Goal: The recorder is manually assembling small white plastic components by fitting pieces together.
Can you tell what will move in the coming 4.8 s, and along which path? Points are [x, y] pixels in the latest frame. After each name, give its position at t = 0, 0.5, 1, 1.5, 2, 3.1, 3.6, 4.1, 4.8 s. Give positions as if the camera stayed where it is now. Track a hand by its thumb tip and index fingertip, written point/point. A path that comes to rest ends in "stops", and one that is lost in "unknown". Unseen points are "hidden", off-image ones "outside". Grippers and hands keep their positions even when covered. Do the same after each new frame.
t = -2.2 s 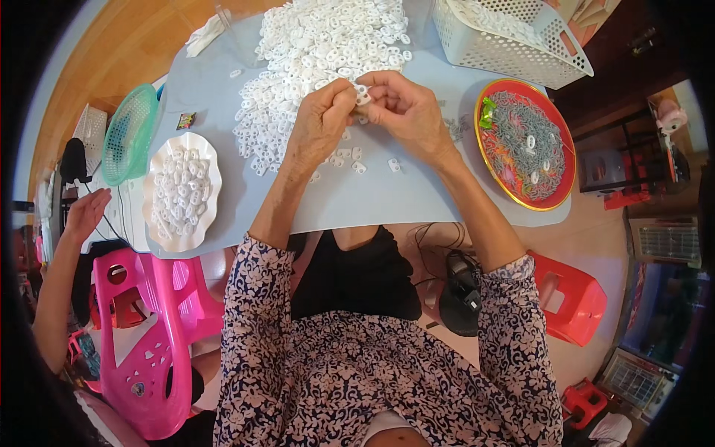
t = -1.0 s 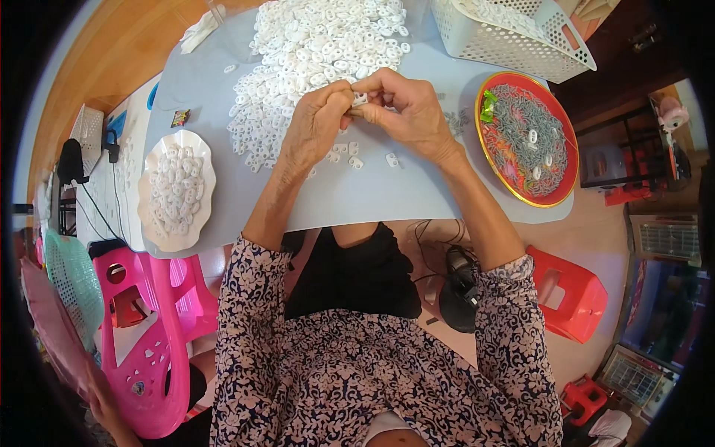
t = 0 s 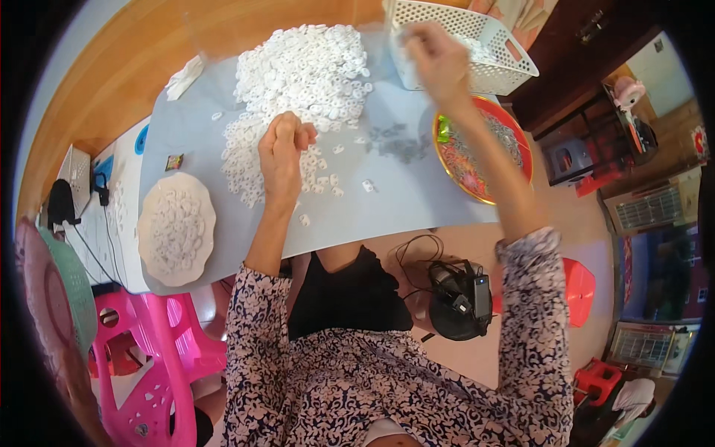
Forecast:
left hand: [290, 117]/[298, 139] [256, 113]/[267, 131] [265, 113]/[277, 126] [279, 114]/[294, 129] [288, 114]/[303, 130] [300, 117]/[312, 129] [324, 125]/[331, 129] [322, 124]/[332, 126] [321, 120]/[330, 124]
right hand: [402, 42]/[401, 37] [330, 111]/[323, 99] [333, 119]/[331, 115] [342, 128]/[338, 123] [343, 129]/[341, 124] [351, 146]/[345, 140] [337, 121]/[332, 123] stops

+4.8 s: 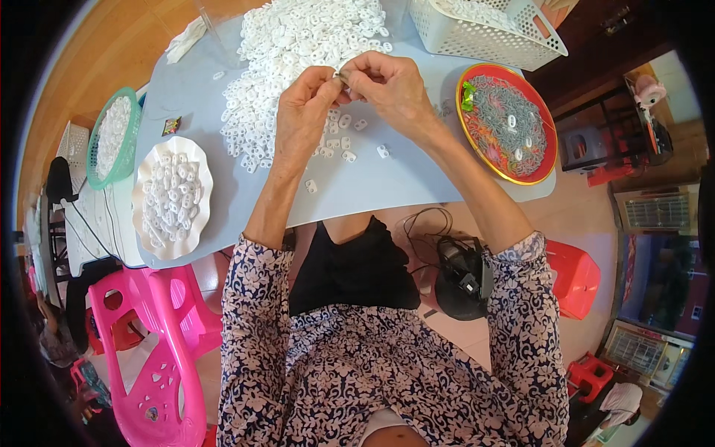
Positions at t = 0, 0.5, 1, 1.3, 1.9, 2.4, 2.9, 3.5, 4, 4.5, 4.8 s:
small white plastic buckle half: [337, 74] [338, 78] hidden hidden hidden [343, 87] [345, 87] [347, 89] [349, 90] stops
tiny metal spring: hidden hidden hidden hidden hidden [378, 105] [353, 87] stops
left hand: [333, 79]/[344, 84] [328, 80]/[338, 79] [322, 81]/[329, 78] [320, 81]/[327, 79] [327, 84]/[335, 83] [338, 89]/[344, 89] [339, 90]/[346, 92] [343, 92]/[348, 94] [344, 93]/[349, 96] [349, 97]/[354, 97] [349, 95]/[356, 93]
right hand: [350, 76]/[345, 79] [351, 75]/[351, 82] [409, 98]/[405, 96] [401, 123]/[399, 119] [406, 140]/[408, 138] [386, 111]/[386, 106] [357, 85]/[355, 68] [362, 84]/[363, 68] [362, 85]/[363, 71] [362, 87]/[359, 82] [357, 82]/[358, 88]

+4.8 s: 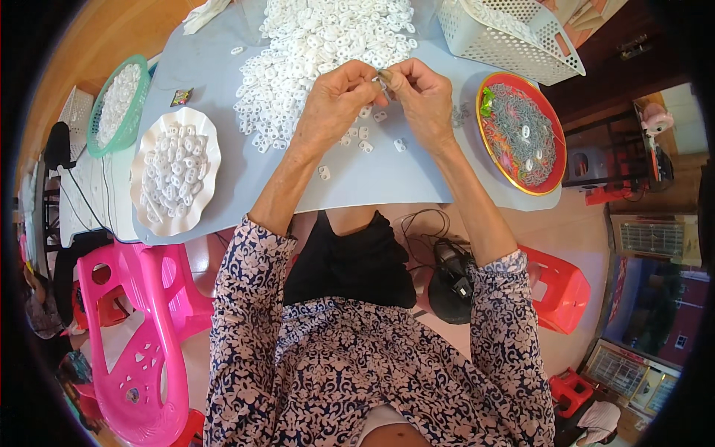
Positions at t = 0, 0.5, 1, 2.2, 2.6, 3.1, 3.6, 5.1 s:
left hand: [374, 86]/[380, 85] [367, 84]/[372, 84] [346, 70]/[349, 67] [374, 85]/[378, 87] [372, 77]/[372, 71] [354, 69]/[359, 67] [364, 75]/[367, 72] [368, 81]/[370, 101]
right hand: [383, 74]/[383, 80] [387, 70]/[381, 83] [389, 68]/[386, 75] [389, 71]/[378, 71] [391, 70]/[380, 68] [379, 82]/[373, 71] [379, 86]/[375, 67] [373, 94]/[379, 90]

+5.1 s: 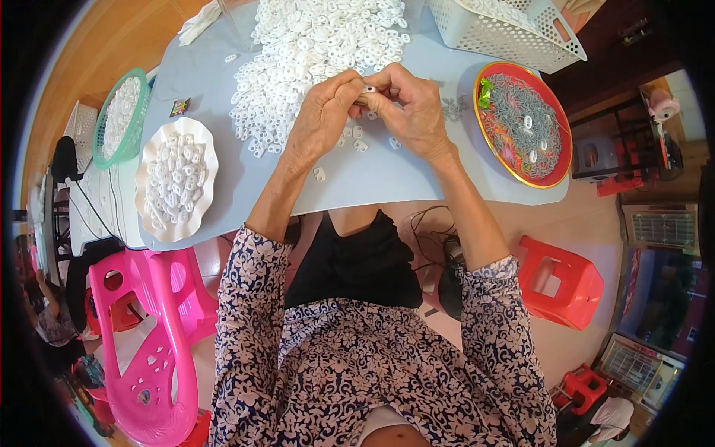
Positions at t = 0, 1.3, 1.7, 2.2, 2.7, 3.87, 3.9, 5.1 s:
left hand: [358, 80]/[363, 100] [286, 56]/[305, 74] [293, 58]/[314, 76] [319, 63]/[336, 79] [337, 67]/[351, 79] [335, 70]/[346, 74] [336, 70]/[347, 75] [339, 75]/[350, 78]
right hand: [364, 93]/[370, 88] [367, 71]/[361, 64] [354, 92]/[349, 84] [364, 63]/[358, 66] [359, 66]/[352, 65] [403, 94]/[401, 90] stops

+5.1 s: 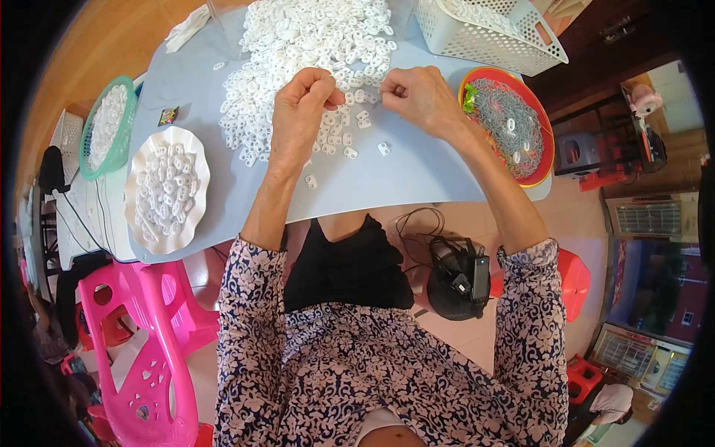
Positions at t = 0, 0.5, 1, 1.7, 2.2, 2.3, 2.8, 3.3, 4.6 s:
left hand: [329, 82]/[339, 85] [331, 82]/[340, 85] [331, 81]/[340, 85] [331, 82]/[340, 87] [347, 90]/[353, 96] [347, 91]/[354, 98] [348, 89]/[354, 94] [348, 90]/[355, 97] [346, 96]/[352, 96]
right hand: [391, 95]/[391, 93] [381, 104]/[380, 100] [386, 100]/[383, 94] [375, 101]/[377, 96] [361, 82]/[357, 74] [362, 82]/[359, 72] [363, 81]/[360, 71] [361, 84]/[357, 84] [361, 83]/[357, 87]

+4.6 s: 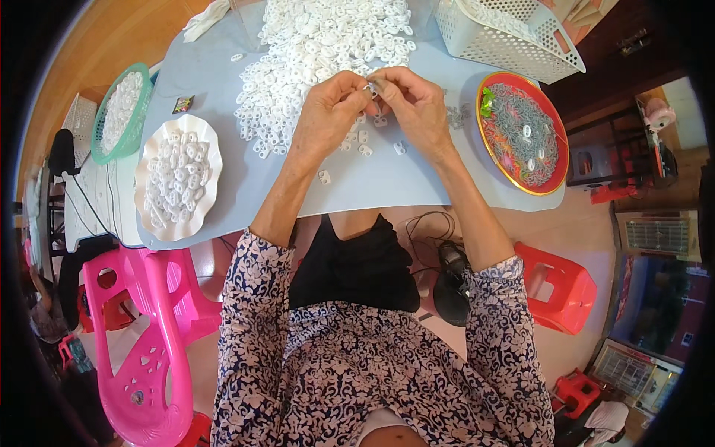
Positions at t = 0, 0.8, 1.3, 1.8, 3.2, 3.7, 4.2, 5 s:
left hand: [365, 93]/[371, 94] [357, 81]/[364, 82] [332, 77]/[338, 76] [353, 80]/[355, 74] [367, 76]/[375, 70] [366, 79]/[370, 75] [366, 79]/[370, 75] [372, 78]/[377, 77]
right hand: [380, 82]/[376, 85] [383, 78]/[378, 82] [392, 69]/[384, 74] [408, 62]/[400, 69] unknown

